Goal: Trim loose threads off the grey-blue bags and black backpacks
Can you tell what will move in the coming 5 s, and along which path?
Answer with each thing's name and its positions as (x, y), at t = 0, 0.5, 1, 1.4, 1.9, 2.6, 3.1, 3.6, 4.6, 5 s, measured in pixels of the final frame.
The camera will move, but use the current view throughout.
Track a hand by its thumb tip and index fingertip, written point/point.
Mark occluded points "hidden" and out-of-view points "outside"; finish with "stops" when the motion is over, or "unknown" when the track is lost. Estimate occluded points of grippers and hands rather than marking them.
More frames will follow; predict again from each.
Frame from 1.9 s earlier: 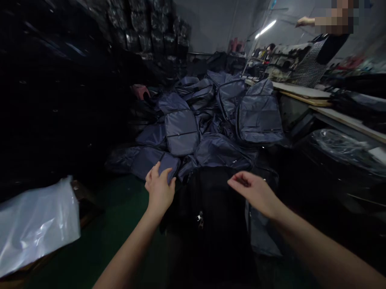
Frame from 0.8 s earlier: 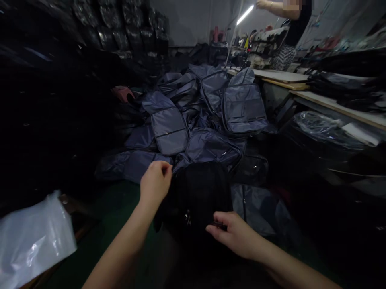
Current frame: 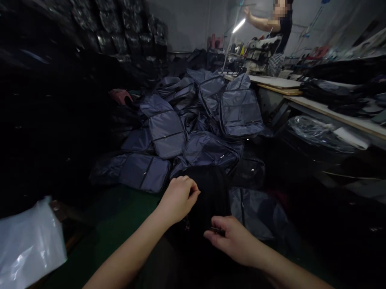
small thread snips: (217, 230) (217, 230) (216, 233) (217, 231) (230, 187) (225, 188) (236, 178) (237, 178) (200, 196) (204, 195)
left hand: (198, 190)/(197, 192) (171, 172)/(173, 167) (201, 189)/(199, 191) (162, 168)/(161, 167) (189, 222)/(181, 206) (175, 171)/(176, 171) (165, 192)/(170, 203) (181, 214)/(178, 225) (196, 221)/(197, 219) (190, 210)/(186, 201)
right hand: (208, 234)/(219, 238) (208, 235)/(220, 240) (207, 238)/(218, 243) (207, 236)/(219, 241) (222, 187)/(225, 181) (216, 190)/(214, 182) (226, 178)/(226, 178) (227, 178)/(226, 179) (194, 207)/(194, 203) (192, 206)/(194, 203)

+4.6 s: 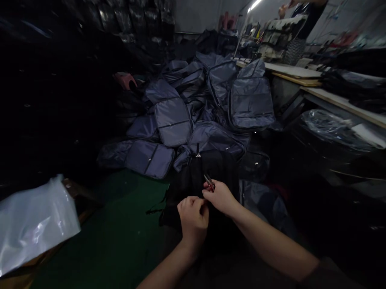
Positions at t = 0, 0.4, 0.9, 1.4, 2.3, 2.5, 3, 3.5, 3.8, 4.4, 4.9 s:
black backpack: (205, 199) (203, 200) (203, 201) (202, 201) (204, 205) (202, 205) (201, 207) (206, 201) (208, 198) (217, 200) (213, 196)
small thread snips: (209, 183) (214, 182) (214, 182) (212, 182) (193, 175) (189, 178) (213, 166) (235, 155) (252, 173) (244, 175) (250, 172)
left hand: (206, 205)/(206, 204) (200, 195)/(196, 186) (195, 188)/(197, 187) (188, 185)/(189, 186) (181, 184)/(182, 185) (180, 185)/(181, 185) (180, 184)/(181, 185) (151, 184)/(146, 184) (172, 186)/(170, 184) (194, 191)/(194, 195) (185, 187)/(184, 186)
right hand: (204, 193)/(204, 189) (202, 191)/(203, 189) (202, 193)/(201, 190) (200, 192)/(199, 191) (192, 181)/(196, 175) (189, 182)/(191, 176) (188, 181)/(189, 181) (229, 157)/(233, 153) (245, 170)/(240, 175) (237, 175)/(237, 178) (242, 170)/(241, 174)

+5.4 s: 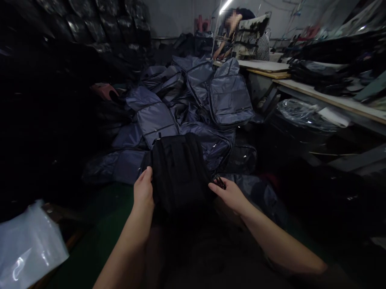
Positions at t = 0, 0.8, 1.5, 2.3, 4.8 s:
black backpack: (180, 175) (181, 177) (177, 183) (186, 179) (163, 177)
small thread snips: (219, 182) (221, 173) (212, 180) (225, 172) (217, 158)
left hand: (152, 168)/(155, 169) (151, 166)/(148, 164) (166, 190)/(162, 192) (133, 194)/(129, 198) (103, 147)/(111, 163)
right hand: (210, 186)/(211, 185) (209, 176)/(216, 181) (201, 185)/(207, 188) (215, 176)/(220, 179) (210, 154)/(201, 153)

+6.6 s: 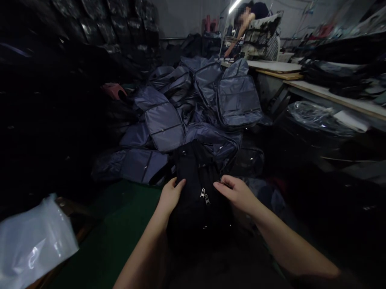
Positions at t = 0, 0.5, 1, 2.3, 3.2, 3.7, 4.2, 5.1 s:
black backpack: (198, 197) (197, 194) (202, 190) (195, 199) (192, 202) (194, 203) (189, 189) (187, 197)
small thread snips: (226, 184) (232, 179) (246, 175) (229, 182) (232, 175) (222, 183) (226, 186) (218, 220)
left hand: (186, 180)/(186, 179) (175, 177)/(175, 177) (174, 173)/(175, 170) unknown
right hand: (216, 183)/(227, 190) (223, 181)/(228, 189) (235, 176)/(241, 184) (220, 184)/(220, 178) (220, 178)/(221, 177) (214, 181)/(214, 183) (218, 188)/(215, 176) (218, 219)/(207, 214)

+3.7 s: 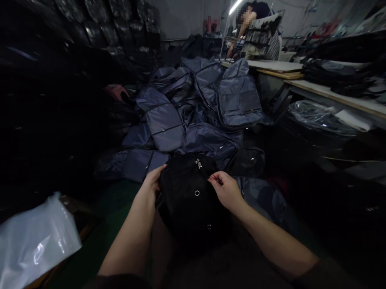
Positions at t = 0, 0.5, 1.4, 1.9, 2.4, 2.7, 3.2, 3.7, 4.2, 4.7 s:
black backpack: (192, 201) (186, 187) (185, 195) (185, 213) (193, 207) (192, 213) (191, 210) (191, 203) (194, 200) (188, 202)
small thread snips: (218, 181) (222, 184) (215, 217) (209, 243) (213, 206) (189, 163) (226, 132) (242, 149) (260, 168) (223, 202)
right hand: (211, 179)/(211, 181) (214, 186)/(212, 174) (215, 216)/(204, 212) (211, 247)/(205, 247) (202, 210)/(198, 209) (184, 170)/(186, 165) (218, 135)/(217, 142) unknown

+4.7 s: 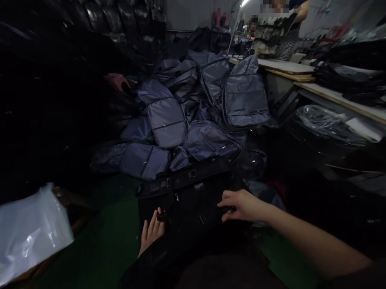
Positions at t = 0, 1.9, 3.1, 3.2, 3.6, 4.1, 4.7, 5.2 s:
black backpack: (190, 207) (188, 213) (196, 215) (196, 214) (194, 215) (197, 216) (195, 213) (195, 211)
small thread snips: (229, 210) (214, 175) (218, 177) (218, 177) (218, 176) (216, 175) (215, 176) (220, 176)
right hand: (223, 215)/(217, 203) (208, 176)/(214, 178) (210, 177)/(218, 180) stops

